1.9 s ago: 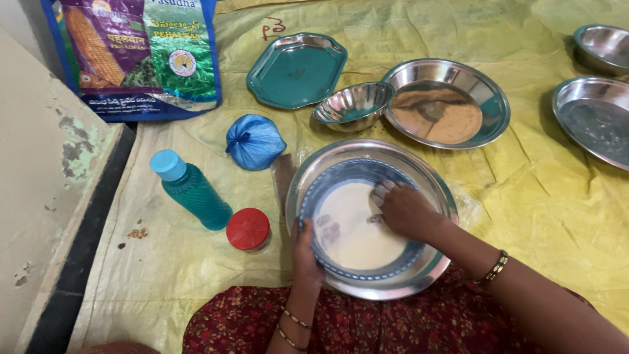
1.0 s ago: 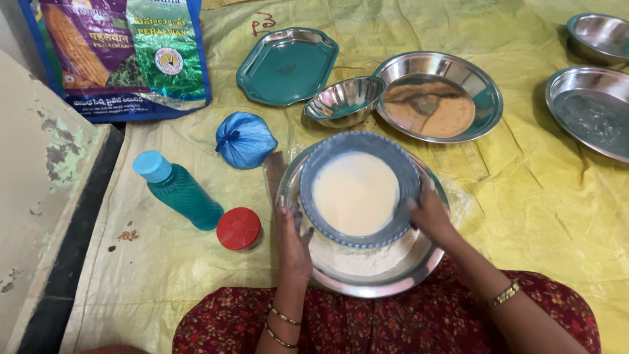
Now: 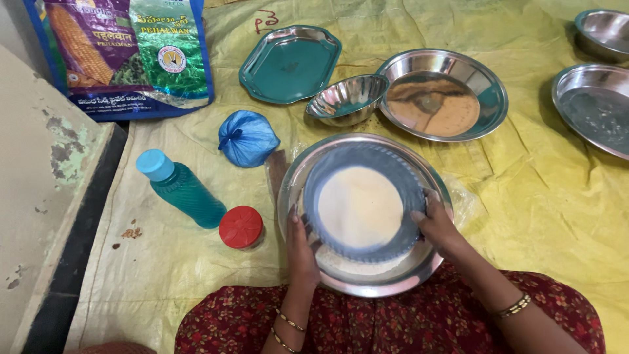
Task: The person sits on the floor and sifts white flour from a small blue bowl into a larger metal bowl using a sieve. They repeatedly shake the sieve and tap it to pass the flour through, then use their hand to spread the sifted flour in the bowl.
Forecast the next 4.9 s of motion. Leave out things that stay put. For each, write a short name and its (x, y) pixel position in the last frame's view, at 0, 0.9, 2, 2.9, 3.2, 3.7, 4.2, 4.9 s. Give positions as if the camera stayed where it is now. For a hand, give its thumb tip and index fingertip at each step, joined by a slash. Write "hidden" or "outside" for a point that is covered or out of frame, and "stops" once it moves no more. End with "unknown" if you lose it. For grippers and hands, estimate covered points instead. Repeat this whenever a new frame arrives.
round blue plastic sieve: (364, 203) (373, 209) (383, 221) (356, 203) (369, 216) (378, 221) (379, 225) (374, 227)
left hand: (292, 215)/(294, 206) (330, 236)/(321, 224) (325, 222)/(325, 213) (303, 223)/(307, 214) (319, 228)/(316, 219) (322, 225)/(322, 218) (321, 224)/(322, 215) (317, 221)/(322, 214)
right hand: (413, 214)/(422, 191) (343, 221)/(349, 181) (346, 245)/(337, 199) (402, 196)/(382, 170) (344, 222)/(352, 183) (353, 234)/(349, 195) (363, 243)/(355, 206) (357, 268)/(345, 230)

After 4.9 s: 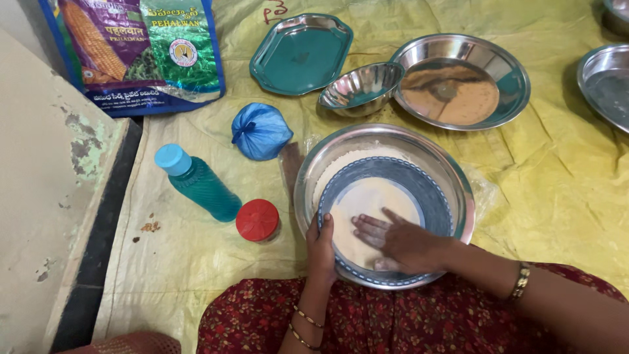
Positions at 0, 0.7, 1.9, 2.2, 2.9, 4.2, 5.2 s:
round blue plastic sieve: (385, 220) (367, 214) (375, 213) (373, 216) (370, 216) (387, 215) (387, 224)
left hand: (328, 215)/(332, 208) (312, 212)/(316, 207) (319, 213)/(321, 204) (320, 215)/(322, 205) (307, 208)/(303, 205) (336, 219)/(328, 209) (328, 216)/(332, 208)
right hand: (368, 262)/(355, 224) (370, 240)/(365, 209) (365, 254)/(356, 237) (368, 262)/(357, 231) (392, 215)/(369, 193) (364, 217)/(376, 179) (361, 258)/(353, 216)

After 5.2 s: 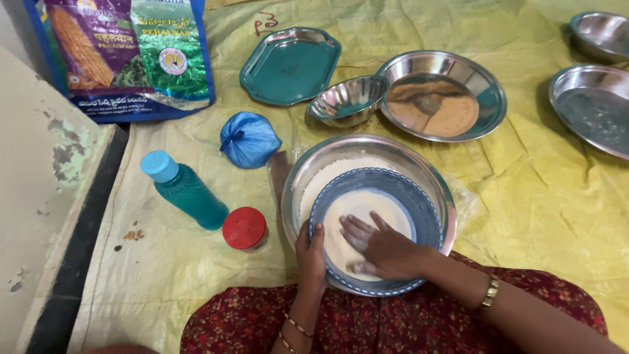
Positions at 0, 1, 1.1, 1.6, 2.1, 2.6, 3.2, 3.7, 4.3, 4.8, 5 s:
round blue plastic sieve: (375, 231) (378, 230) (380, 231) (367, 229) (366, 227) (374, 236) (367, 232) (367, 219) (337, 198) (360, 216) (368, 226)
left hand: (318, 223)/(321, 215) (323, 223)/(324, 214) (323, 223)/(323, 213) (315, 221)/(317, 215) (312, 221)/(314, 214) (321, 223)/(321, 219) (317, 224)/(309, 220) (303, 216)/(301, 212) (288, 211)/(286, 203) (309, 217)/(301, 208) (317, 220)/(311, 210)
right hand: (350, 265)/(343, 223) (352, 272)/(338, 242) (352, 264)/(343, 231) (361, 262)/(354, 232) (360, 266)/(349, 241) (350, 282)/(336, 252) (331, 261)/(319, 234) (392, 193)/(374, 181) (390, 205)/(375, 193) (357, 252)/(345, 221) (350, 266)/(337, 231)

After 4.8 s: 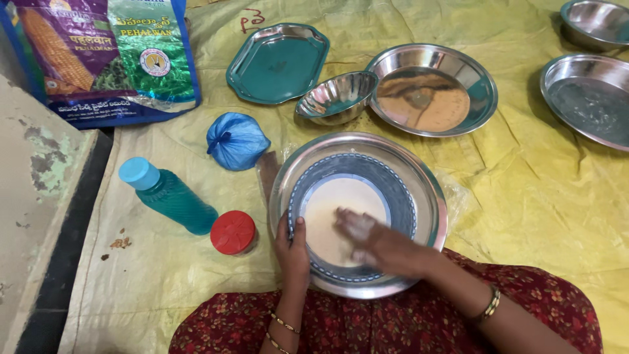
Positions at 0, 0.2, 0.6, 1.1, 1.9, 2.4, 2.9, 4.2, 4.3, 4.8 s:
round blue plastic sieve: (352, 216) (361, 226) (373, 235) (372, 233) (375, 236) (373, 232) (370, 230) (360, 227) (357, 226) (358, 218)
left hand: (300, 219)/(292, 209) (308, 222)/(302, 211) (317, 222)/(313, 212) (315, 222)/(312, 212) (318, 224)/(315, 216) (320, 224)/(313, 213) (316, 222)/(310, 212) (305, 221)/(302, 212) stops
right hand: (349, 254)/(337, 222) (342, 268)/(329, 232) (341, 277)/(319, 236) (337, 264)/(325, 223) (340, 278)/(330, 239) (347, 239)/(353, 195) (352, 239)/(352, 194) (337, 271)/(324, 236) (348, 268)/(338, 233) (353, 247)/(353, 215)

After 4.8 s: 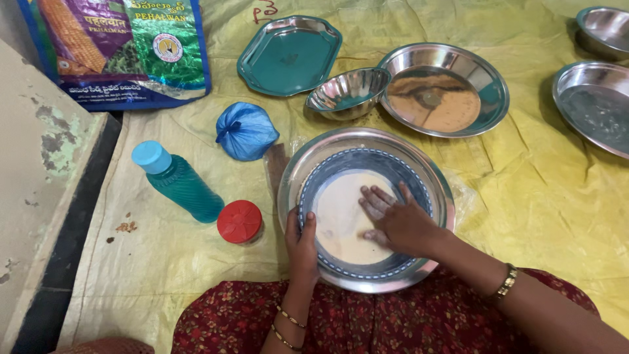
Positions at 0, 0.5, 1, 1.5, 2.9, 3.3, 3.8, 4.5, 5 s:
round blue plastic sieve: (365, 213) (357, 209) (372, 177) (371, 180) (383, 227) (384, 228) (378, 219) (376, 213) (374, 213)
left hand: (310, 215)/(310, 208) (300, 208)/(297, 197) (292, 207)/(285, 197) (307, 211)/(296, 199) (328, 216)/(327, 205) (329, 215)/(327, 204) (321, 215)/(320, 203) (318, 219)/(314, 204) (316, 220)/(312, 206)
right hand: (359, 242)/(359, 211) (401, 185)/(402, 158) (419, 193)/(425, 183) (415, 199)/(422, 179) (353, 248)/(350, 203) (353, 252)/(347, 205) (366, 242)/(361, 202) (352, 243)/(347, 201) (351, 242)/(345, 198)

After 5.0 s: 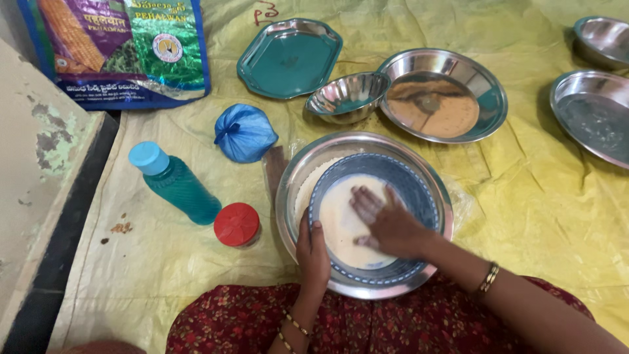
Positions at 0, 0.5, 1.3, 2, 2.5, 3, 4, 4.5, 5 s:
round blue plastic sieve: (374, 218) (376, 230) (366, 220) (369, 224) (362, 221) (357, 217) (362, 199) (370, 184) (377, 174)
left hand: (316, 225)/(312, 211) (320, 226)/(312, 211) (311, 225)/(308, 211) (313, 225)/(310, 211) (308, 223)/(304, 208) (303, 219)/(298, 205) (299, 226)/(291, 210) (303, 228)/(293, 211) (296, 228)/(288, 212)
right hand: (350, 247)/(345, 204) (348, 270)/(329, 238) (346, 247)/(337, 209) (364, 253)/(363, 214) (361, 254)/(359, 217) (375, 225)/(368, 202) (411, 202)/(415, 190) stops

